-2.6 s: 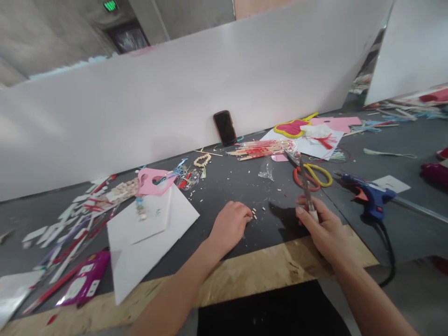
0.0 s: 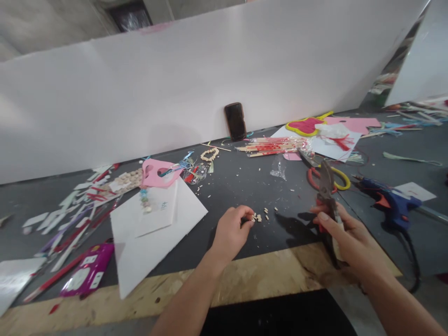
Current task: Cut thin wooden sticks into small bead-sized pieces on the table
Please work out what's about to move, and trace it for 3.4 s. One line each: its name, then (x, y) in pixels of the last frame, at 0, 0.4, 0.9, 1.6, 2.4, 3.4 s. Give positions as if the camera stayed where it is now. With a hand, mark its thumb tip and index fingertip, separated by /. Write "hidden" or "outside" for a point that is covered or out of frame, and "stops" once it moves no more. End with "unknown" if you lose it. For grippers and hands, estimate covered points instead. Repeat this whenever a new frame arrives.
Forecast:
red-handled pruning shears: (328, 202) (339, 206) (336, 204) (337, 205) (326, 205) (328, 209)
left hand: (248, 223)/(253, 218) (236, 213)/(243, 210) (248, 213)/(251, 211) (240, 165)/(238, 163) (257, 158)/(256, 155) (291, 151)/(289, 152)
right hand: (317, 212)/(309, 208) (322, 213)/(318, 206) (321, 211)/(317, 205) (325, 217)/(319, 211) (318, 215)/(310, 213) (322, 216)/(313, 213)

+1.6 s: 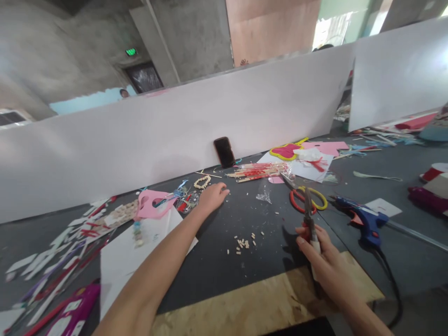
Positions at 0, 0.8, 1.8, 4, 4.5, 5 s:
red-handled pruning shears: (310, 225) (303, 223) (307, 226) (325, 227) (322, 225) (314, 223)
thin wooden chopstick: hidden hidden hidden hidden (289, 181) (248, 203)
red-printed clear chopstick wrapper: hidden hidden hidden hidden (292, 181) (253, 199)
left hand: (228, 191)/(226, 189) (244, 183)/(243, 180) (272, 175)/(271, 175) (290, 173)/(286, 172) (283, 184)/(281, 185) (231, 223)/(231, 221)

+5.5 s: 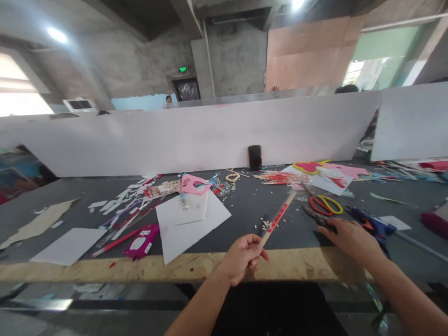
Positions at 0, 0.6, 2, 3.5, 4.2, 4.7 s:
red-handled pruning shears: (333, 220) (337, 229) stops
thin wooden chopstick: (276, 221) (274, 230) (304, 242) (309, 234) (335, 222) (317, 229)
red-printed clear chopstick wrapper: (279, 217) (278, 224) (307, 238) (305, 240) (334, 221) (315, 237)
left hand: (267, 243)/(261, 246) (266, 255)/(262, 253) (290, 263)/(289, 259) (289, 254)/(294, 257) (238, 209)/(239, 208) (294, 241)/(290, 227)

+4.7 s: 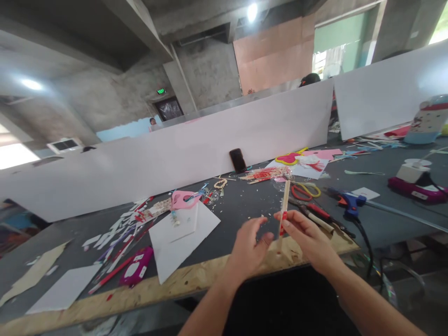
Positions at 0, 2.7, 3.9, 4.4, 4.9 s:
red-handled pruning shears: (315, 214) (315, 214) (305, 208) (322, 209) (309, 214)
thin wooden chopstick: (283, 215) hidden (244, 248) (242, 247) (243, 273)
thin wooden chopstick: hidden (237, 209) (212, 205) stops
left hand: (269, 231)/(267, 219) (225, 221)/(229, 223) (245, 249)/(247, 239) (244, 244)/(248, 242) (249, 244)/(250, 244)

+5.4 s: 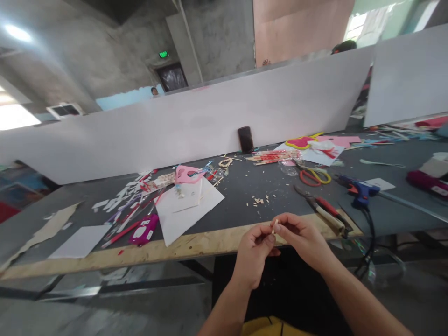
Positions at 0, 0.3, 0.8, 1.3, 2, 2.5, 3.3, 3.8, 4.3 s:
red-handled pruning shears: (319, 205) (319, 205) (319, 205) (319, 205) (319, 205) (319, 205) (319, 205) (316, 200) (311, 183)
thin wooden chopstick: (271, 233) (275, 233) (274, 232) (212, 234) (165, 253) (172, 254) (237, 240) (242, 208) (241, 204)
left hand: (278, 233)/(277, 232) (280, 234)/(280, 232) (275, 233)/(274, 232) (213, 219)/(211, 215) (168, 237)/(165, 232) (172, 242)/(167, 237) (243, 220)/(242, 217) (247, 203)/(244, 205) (245, 197)/(244, 202)
right hand: (273, 224)/(272, 227) (285, 223)/(283, 231) (286, 224)/(287, 231) (295, 297)/(285, 290) (316, 281)/(308, 274) unknown

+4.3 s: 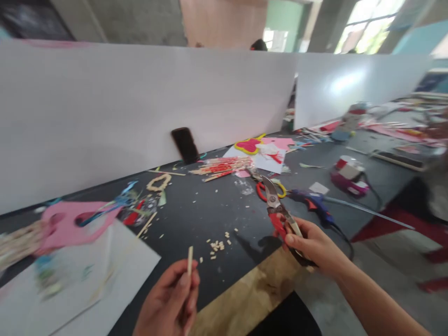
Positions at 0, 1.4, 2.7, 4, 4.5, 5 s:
red-handled pruning shears: (279, 215) (240, 211) (237, 231) (231, 243) stops
thin wooden chopstick: (188, 285) (212, 248) (219, 295) (200, 256) (204, 255) (204, 254)
left hand: (194, 272)/(195, 267) (213, 243)/(218, 242) (217, 241)/(221, 242) (202, 250)/(210, 253) (205, 249)/(212, 254) (206, 249)/(212, 253)
right hand: (280, 231)/(276, 231) (234, 229)/(231, 227) (237, 246)/(234, 250) (243, 258)/(237, 251) (256, 259)/(232, 229) (257, 256)/(231, 224)

